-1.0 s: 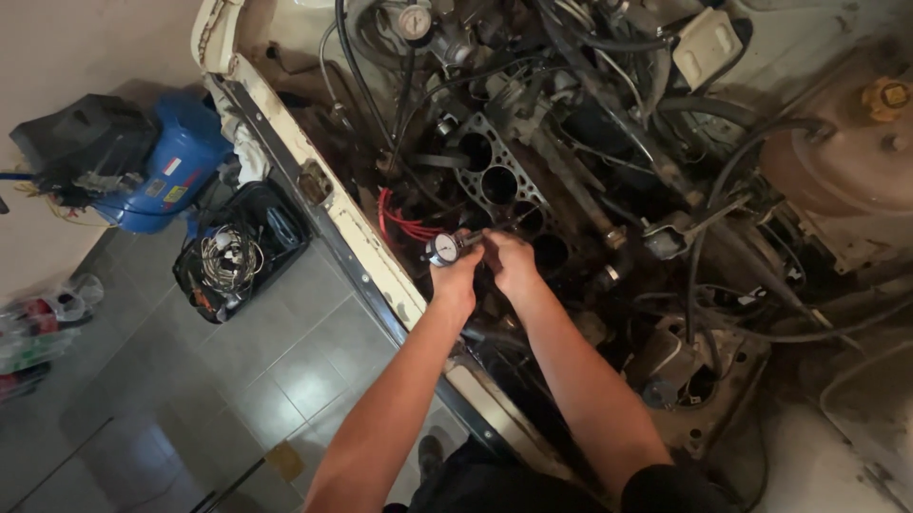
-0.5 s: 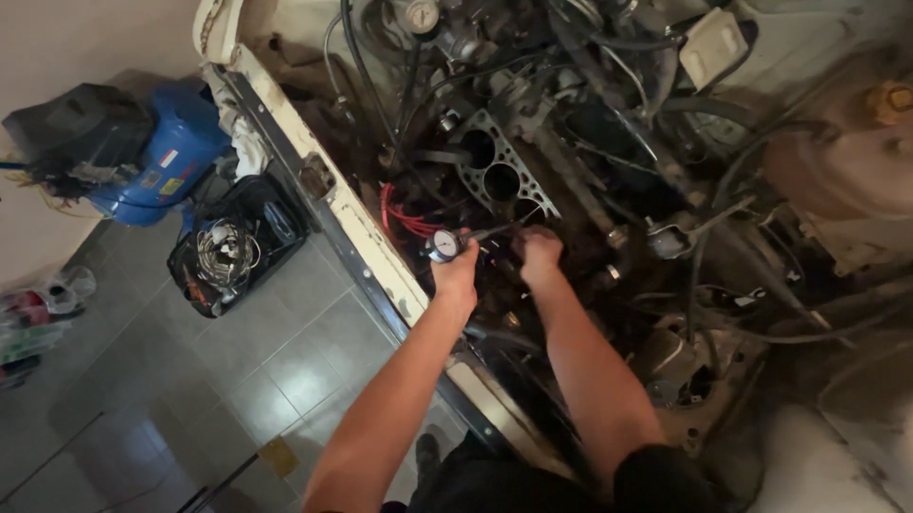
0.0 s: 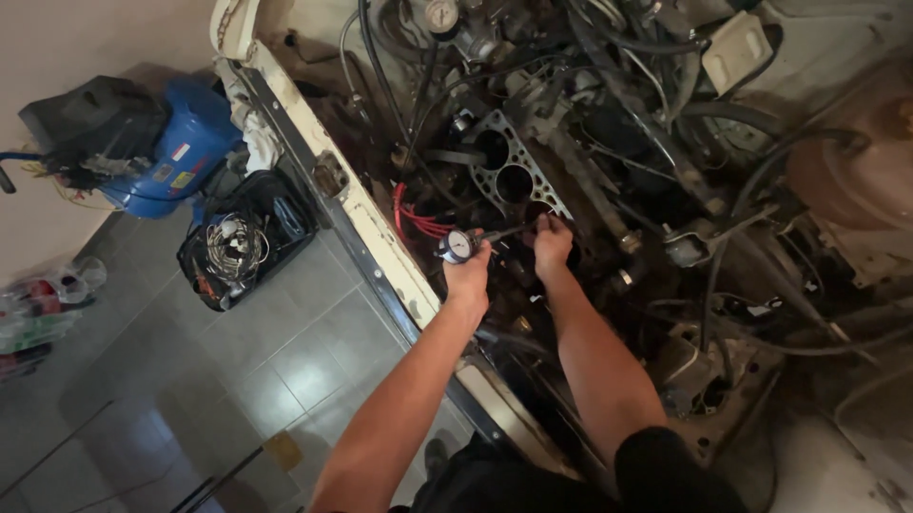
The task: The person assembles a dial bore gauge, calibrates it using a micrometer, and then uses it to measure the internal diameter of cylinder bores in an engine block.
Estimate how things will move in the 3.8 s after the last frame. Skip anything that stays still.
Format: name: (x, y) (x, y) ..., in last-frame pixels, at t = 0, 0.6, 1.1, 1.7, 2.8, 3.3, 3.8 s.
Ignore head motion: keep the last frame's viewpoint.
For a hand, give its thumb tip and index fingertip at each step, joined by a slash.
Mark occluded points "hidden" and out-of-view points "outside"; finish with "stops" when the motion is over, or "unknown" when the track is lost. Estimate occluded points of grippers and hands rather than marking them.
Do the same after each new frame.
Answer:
dial bore gauge: (495, 235) (497, 237) (499, 236) (500, 237) (494, 225) (420, 243) (250, 322)
left hand: (487, 242)/(478, 233) (492, 245)/(484, 234) (494, 245)/(486, 235) (497, 244)/(487, 235) (471, 229)/(469, 216) (372, 252)/(359, 236) (207, 346)/(192, 331)
right hand: (543, 215)/(545, 215) (540, 214)/(542, 216) (538, 220)/(538, 225) (536, 220)/(539, 222) (551, 217)/(552, 214) (502, 235)/(515, 232) (329, 297)/(348, 278)

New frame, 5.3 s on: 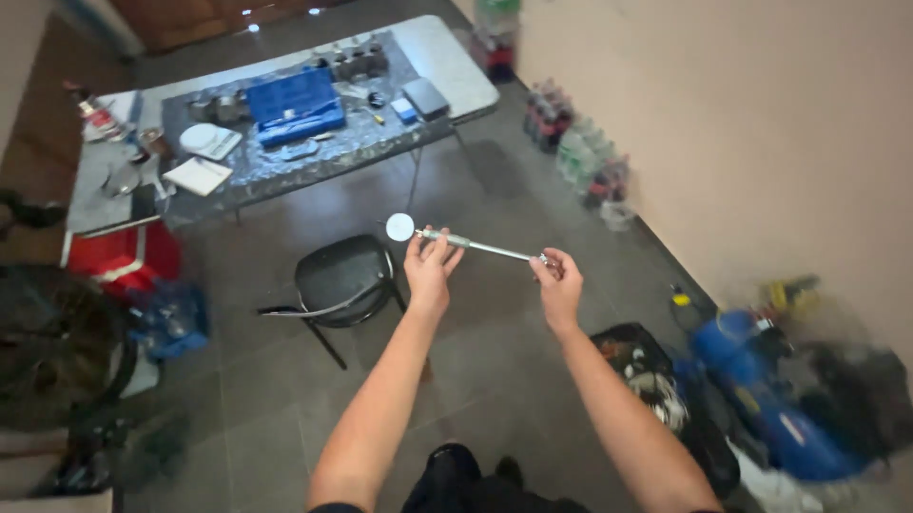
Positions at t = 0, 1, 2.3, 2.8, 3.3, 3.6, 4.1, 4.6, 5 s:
dial bore gauge: (469, 244) (373, 134) (308, 123) (311, 131) (310, 131) (308, 127) (291, 91) stops
left hand: (444, 235)/(428, 227) (353, 138)/(348, 148) (296, 132)/(295, 139) (300, 139)/(299, 142) (298, 135)/(295, 142) (294, 137)/(294, 146) (158, 56)/(163, 64) outside/(85, 1) outside
right hand: (532, 258)/(545, 251) (417, 129)/(422, 122) (340, 109)/(342, 106) (341, 116)/(343, 115) (340, 119)/(341, 118) (332, 111)/(337, 109) outside/(287, 3) outside outside

